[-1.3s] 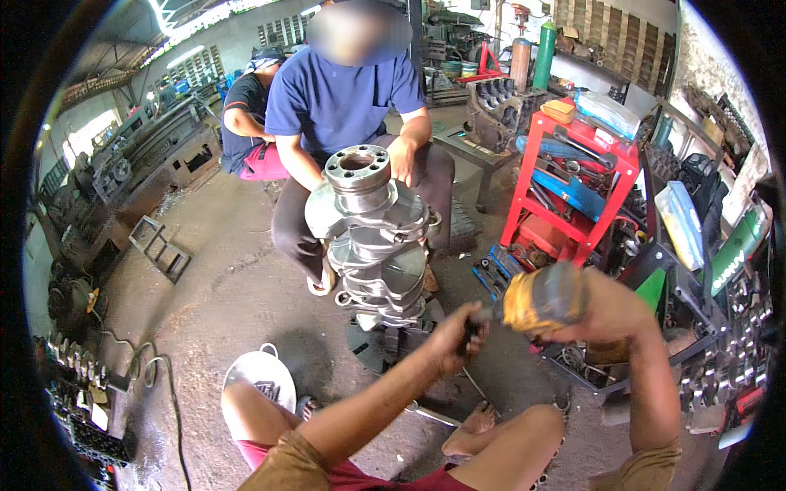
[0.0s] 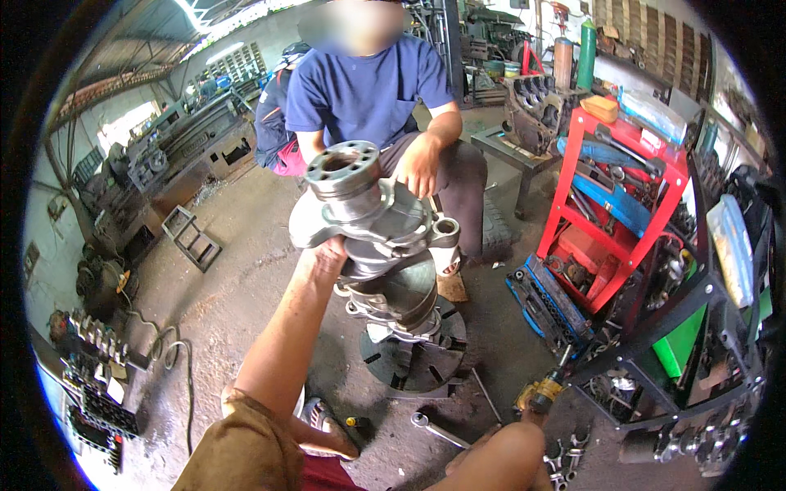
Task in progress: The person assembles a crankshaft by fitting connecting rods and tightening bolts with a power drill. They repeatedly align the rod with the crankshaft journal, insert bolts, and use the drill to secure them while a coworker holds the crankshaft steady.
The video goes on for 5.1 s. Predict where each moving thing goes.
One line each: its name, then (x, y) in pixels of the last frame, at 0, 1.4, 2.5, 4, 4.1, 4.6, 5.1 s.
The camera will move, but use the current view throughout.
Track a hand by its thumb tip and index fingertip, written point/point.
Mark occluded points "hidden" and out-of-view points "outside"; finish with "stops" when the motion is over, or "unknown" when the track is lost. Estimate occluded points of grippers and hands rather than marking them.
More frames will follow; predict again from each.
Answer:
yellow cordless impact drill: (538, 395) (442, 461) stops
steel connecting rod: (399, 243) (313, 216) (258, 297) (244, 393) (244, 391) (264, 386) (301, 392)
curved steel rod cap: (329, 236) (402, 234) (437, 231) (335, 415) (338, 412) (336, 402) (365, 441)
left hand: (317, 184)/(342, 177) (308, 189)/(348, 184) (220, 278)/(239, 281) (192, 362)/(227, 372) (194, 359)/(228, 368) (213, 350)/(247, 362) (267, 349)/(293, 371)
right hand: (525, 413)/(540, 410) (402, 251)/(431, 195) (422, 263)/(449, 203) (323, 445)/(318, 374) (323, 442)/(320, 372) (360, 423)/(396, 315) (429, 380)/(412, 320)

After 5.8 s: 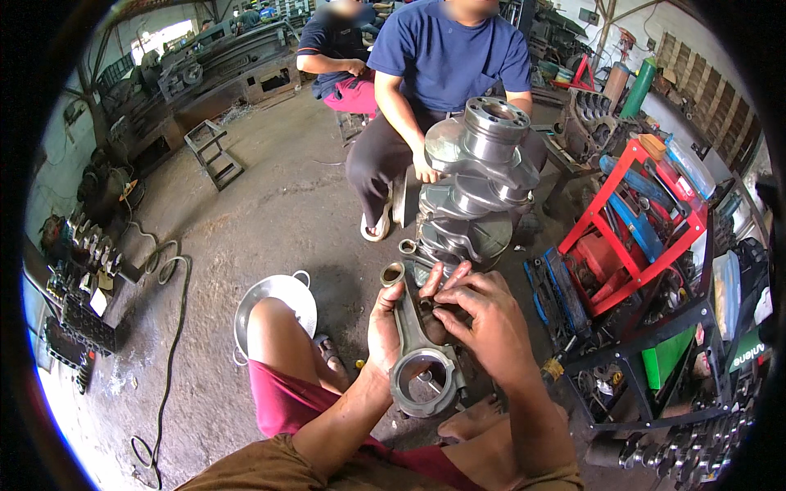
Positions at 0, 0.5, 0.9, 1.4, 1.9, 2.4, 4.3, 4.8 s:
steel connecting rod: (409, 325) (368, 320) (354, 312) (338, 308) (328, 308) (335, 312) hidden hidden
curved steel rod cap: (430, 403) (398, 368) (380, 364) (404, 354) (404, 352) (407, 358) hidden hidden
small steel nut: (426, 306) (483, 293) (459, 305) (428, 321) (431, 321) (434, 330) hidden hidden
left hand: (398, 285)/(442, 265) (352, 270)/(359, 286) (328, 266)/(337, 285) (306, 263)/(317, 285) (288, 261)/(302, 285) (300, 264)/(313, 288) (604, 343)/(597, 353) (600, 370)/(595, 381)
right hand: (443, 315)/(446, 293) (503, 295)/(488, 281) (463, 328)/(457, 300) (435, 338)/(439, 318) (438, 338)/(442, 314) (432, 340)/(445, 325) unknown

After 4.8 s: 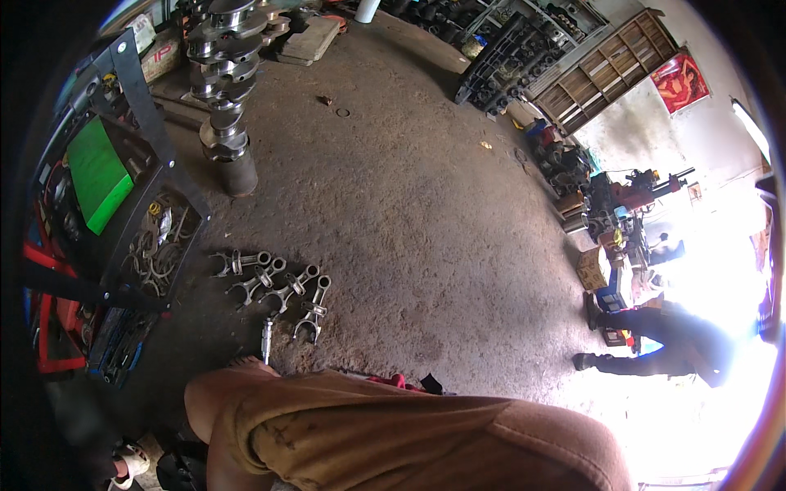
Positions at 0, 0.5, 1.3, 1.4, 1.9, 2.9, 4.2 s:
left hand: (125, 351)/(139, 348) (120, 473)/(123, 460) outside unknown

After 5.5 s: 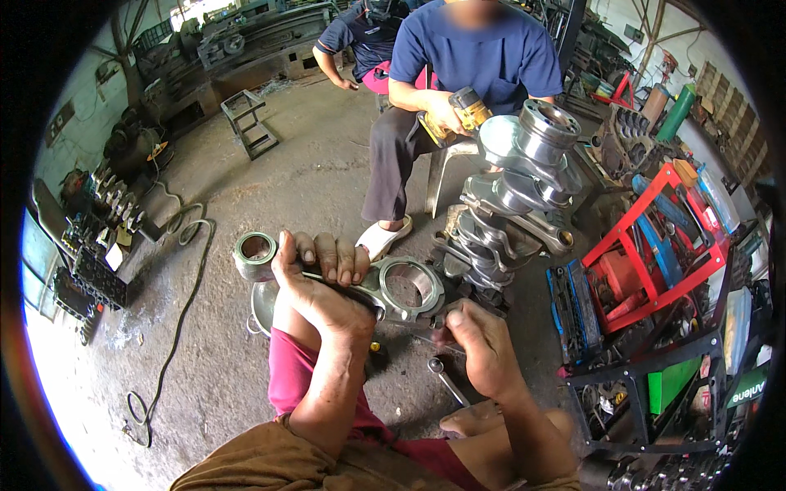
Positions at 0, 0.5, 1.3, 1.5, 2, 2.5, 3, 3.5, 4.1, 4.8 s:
steel connecting rod: (348, 277) (345, 276) (354, 292) (349, 291) (358, 289) (367, 287) (368, 290) (336, 277) (344, 270) (338, 274)
curved steel rod cap: (434, 292) (432, 290) (436, 315) (434, 315) (438, 315) (446, 311) (445, 316) (393, 309) (400, 308) (393, 302)
small steel nut: (438, 322) (436, 321) (435, 344) (434, 344) (432, 342) (440, 342) (440, 347) hidden hidden hidden
left hand: (278, 233)/(309, 256) (277, 229)/(307, 254) (284, 232)/(309, 261) (286, 232)/(308, 262) (299, 230)/(318, 264) (308, 229)/(330, 261) (310, 233)/(331, 264) (295, 221)/(305, 253) (300, 215)/(311, 252) (305, 221)/(307, 257)
right hand: (459, 310)/(440, 339) (450, 308)/(430, 335) (453, 318)/(434, 343) (432, 342)/(422, 332) (432, 333)/(430, 334) (439, 335)/(439, 324) (436, 336)/(440, 332) (411, 353)/(434, 336) (412, 346)/(430, 331) (401, 336)/(424, 324)

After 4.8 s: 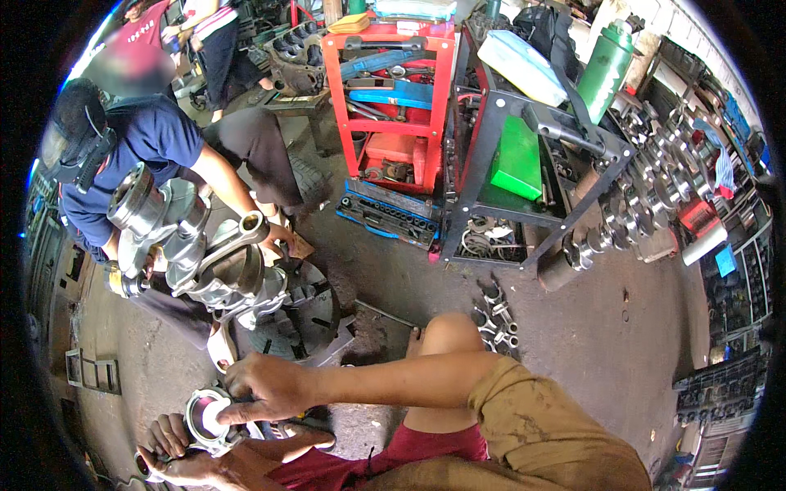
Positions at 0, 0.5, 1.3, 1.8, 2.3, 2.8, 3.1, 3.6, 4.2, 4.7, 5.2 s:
steel connecting rod: (182, 439) (178, 438) (180, 401) (203, 386) (227, 372) (228, 394) (351, 359) (514, 273) (532, 168) (525, 165) (525, 165)
curved steel rod cap: (225, 411) (217, 416) hidden hidden hidden (270, 406) (387, 384) (552, 320) hidden hidden hidden
green box: (517, 158) (517, 158) (517, 158) (527, 162) (527, 164) (524, 173) stops
left hand: (135, 439)/(161, 452) (134, 437)/(160, 453) (119, 401)/(144, 413) (133, 367)/(156, 382) (139, 361)/(162, 375) (157, 383)/(179, 399) (366, 374)/(349, 356) (468, 303)/(481, 246) (281, 403)/(274, 392) (205, 359)/(195, 351) (185, 303)/(185, 296)
right hand: (238, 437)/(250, 404) (241, 452)/(242, 411) (487, 192)/(497, 193) (498, 190)/(502, 169) (505, 195)/(507, 168) (485, 189)/(501, 173) (401, 373)/(381, 301) (534, 306)/(530, 319) (527, 185)/(544, 185) (476, 183)/(476, 180) (274, 253)/(285, 199)

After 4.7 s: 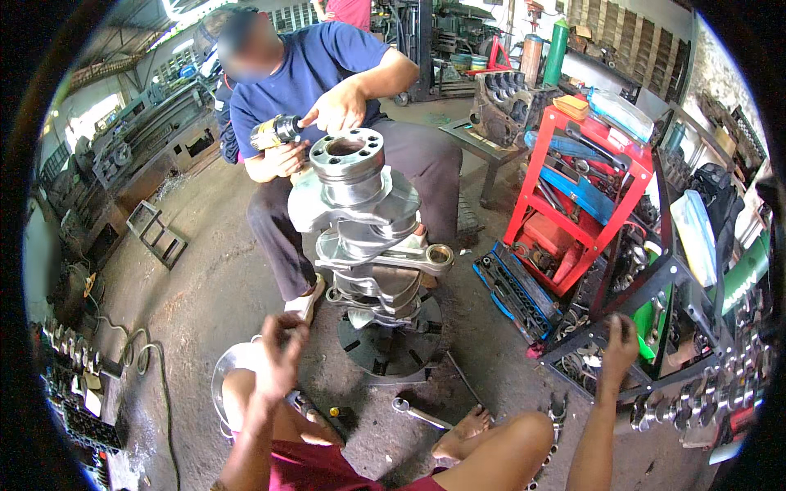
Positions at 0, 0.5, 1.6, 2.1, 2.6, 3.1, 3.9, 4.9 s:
yellow cordless impact drill: (275, 133) (275, 133) (275, 133) (275, 133) (275, 133) (214, 259) (402, 378) (471, 341)
left hand: (303, 329)/(296, 315) (313, 268)/(314, 261) (348, 292)/(327, 297) (354, 293)/(332, 295) (353, 292)/(329, 299) (225, 243)/(220, 253) (381, 407)/(375, 355) (358, 283)/(346, 273)
right hand: (615, 319)/(615, 316) (439, 290)/(472, 248) (416, 324)/(419, 322) (417, 326)/(425, 327) (419, 355)/(433, 338) (386, 403)/(388, 371) (388, 408)/(388, 389) (468, 350)/(457, 350)

